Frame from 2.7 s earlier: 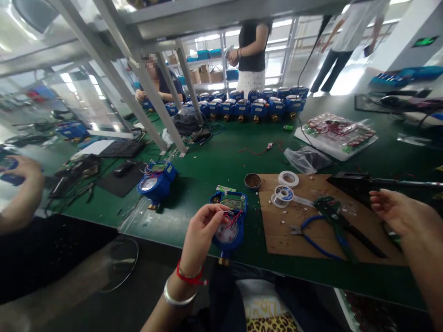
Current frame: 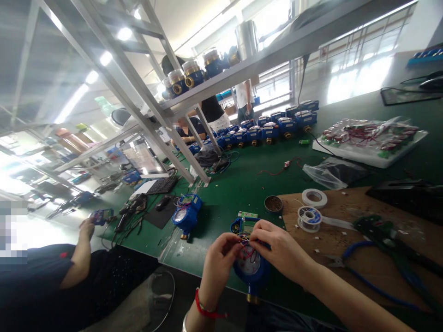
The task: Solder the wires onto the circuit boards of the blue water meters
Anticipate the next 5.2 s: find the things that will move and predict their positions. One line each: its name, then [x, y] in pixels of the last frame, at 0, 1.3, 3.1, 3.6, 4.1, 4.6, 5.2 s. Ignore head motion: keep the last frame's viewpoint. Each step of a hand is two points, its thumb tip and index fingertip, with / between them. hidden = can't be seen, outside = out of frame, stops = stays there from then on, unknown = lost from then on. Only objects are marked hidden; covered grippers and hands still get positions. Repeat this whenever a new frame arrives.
blue water meter: [187, 213] [187, 213] [187, 222] [157, 229] [169, 228] [185, 219] [182, 220]
left hand: [242, 245]/[241, 242] [243, 240]/[248, 241] [178, 223]/[183, 222] [145, 229]/[151, 228] [158, 229]/[164, 226] [174, 218]/[180, 218] [227, 254]/[224, 238]

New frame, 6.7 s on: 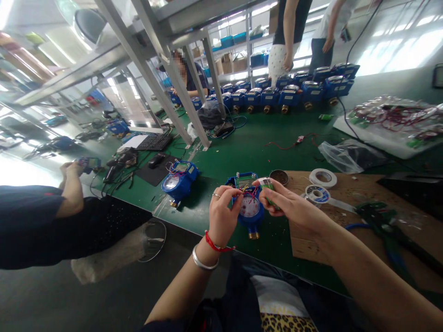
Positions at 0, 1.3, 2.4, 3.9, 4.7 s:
blue water meter: [248, 203] [247, 197] [258, 190] stops
green lighter: [270, 193] [252, 223] [288, 204] [262, 213] [263, 213]
left hand: [241, 195]/[243, 194] [239, 198]/[243, 197] [251, 204]/[256, 199] [247, 206]/[253, 203] [249, 206]/[253, 203]
right hand: [262, 187]/[253, 187] [250, 224]/[245, 217] [279, 207]/[275, 198] [258, 199]/[258, 212] [259, 199]/[258, 213]

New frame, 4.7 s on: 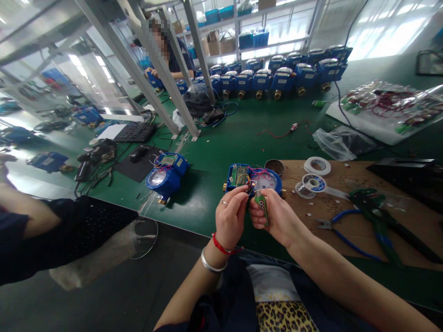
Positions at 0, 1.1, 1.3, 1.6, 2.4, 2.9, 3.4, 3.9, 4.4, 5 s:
green lighter: [262, 207] [262, 212] [263, 212] [262, 212] [262, 209] [272, 203] [279, 146] [285, 139] stops
left hand: [246, 200]/[251, 197] [246, 200]/[250, 197] [246, 200]/[250, 197] [246, 199]/[250, 196] [246, 200]/[250, 197] [247, 200]/[250, 196] [255, 193]/[248, 189] [254, 185]/[251, 186] stops
right hand: [257, 192]/[256, 207] [255, 195]/[256, 211] [255, 195]/[255, 212] [254, 195]/[255, 212] [255, 193]/[256, 211] [270, 178]/[267, 205] [277, 143]/[280, 138] [255, 177]/[250, 176] [256, 176]/[251, 173] [255, 177]/[252, 179]

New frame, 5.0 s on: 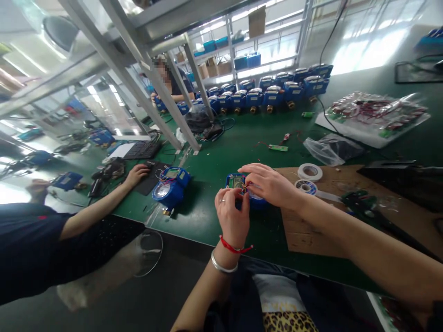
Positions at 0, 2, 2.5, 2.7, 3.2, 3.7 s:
blue water meter: [249, 190] [248, 196] [245, 201] [237, 200] [223, 198] [196, 187]
left hand: [245, 194]/[243, 192] [250, 193]/[248, 196] [230, 205]/[227, 193] [213, 213]/[212, 203] [184, 231]/[184, 223] [185, 234]/[184, 226]

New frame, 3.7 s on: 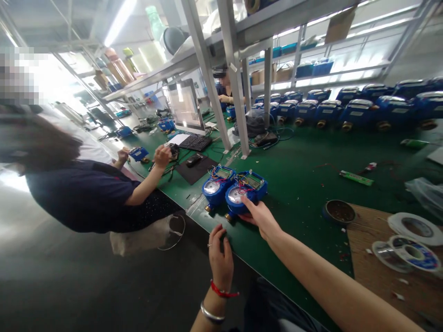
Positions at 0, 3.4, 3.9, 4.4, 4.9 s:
blue water meter: hidden hidden hidden [423, 304] [316, 261]
circuit board in blue holder: hidden hidden outside [331, 316] [257, 243]

